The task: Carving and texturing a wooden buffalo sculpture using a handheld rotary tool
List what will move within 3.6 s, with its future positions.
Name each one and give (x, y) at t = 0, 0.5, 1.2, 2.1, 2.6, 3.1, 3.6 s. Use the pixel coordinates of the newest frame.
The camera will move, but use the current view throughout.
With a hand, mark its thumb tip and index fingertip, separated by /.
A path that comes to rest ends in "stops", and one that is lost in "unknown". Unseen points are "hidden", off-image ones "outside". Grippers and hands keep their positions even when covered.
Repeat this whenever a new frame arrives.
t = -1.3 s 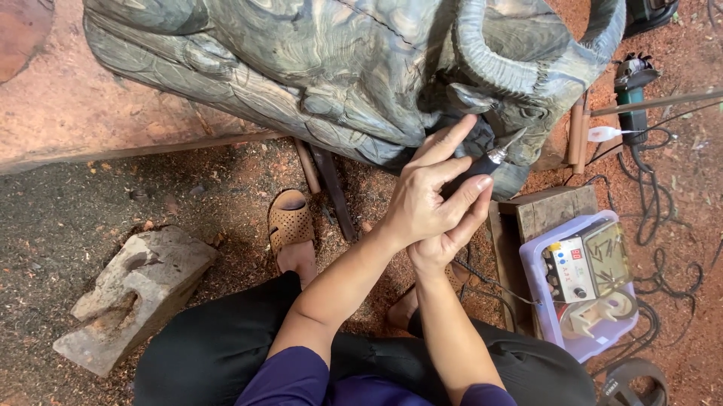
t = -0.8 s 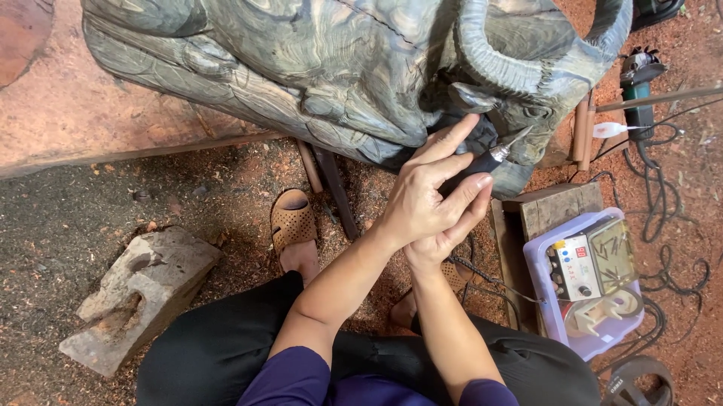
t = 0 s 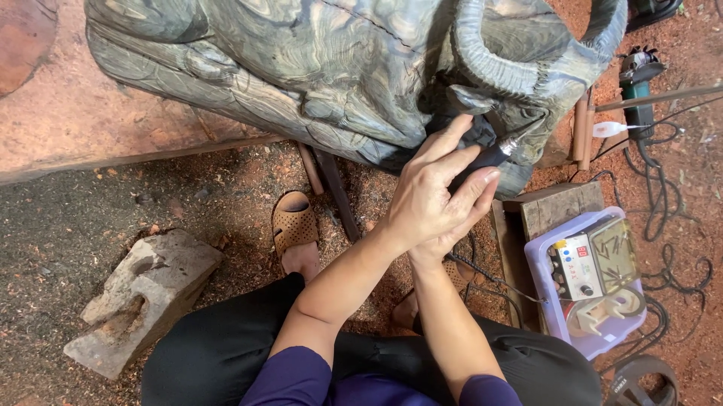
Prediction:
black handheld rotary tool: (488, 160) (496, 164) (489, 167) (468, 160) (499, 215) (580, 224) (567, 201)
wooden buffalo sculpture: (364, 72) (364, 72) (364, 72) (364, 72) (364, 72) (364, 72) (362, 53)
left hand: (491, 174)/(479, 149) (496, 179)/(485, 155) (490, 182)/(483, 157) (479, 175)/(472, 152) (485, 213)/(483, 187) outside outside

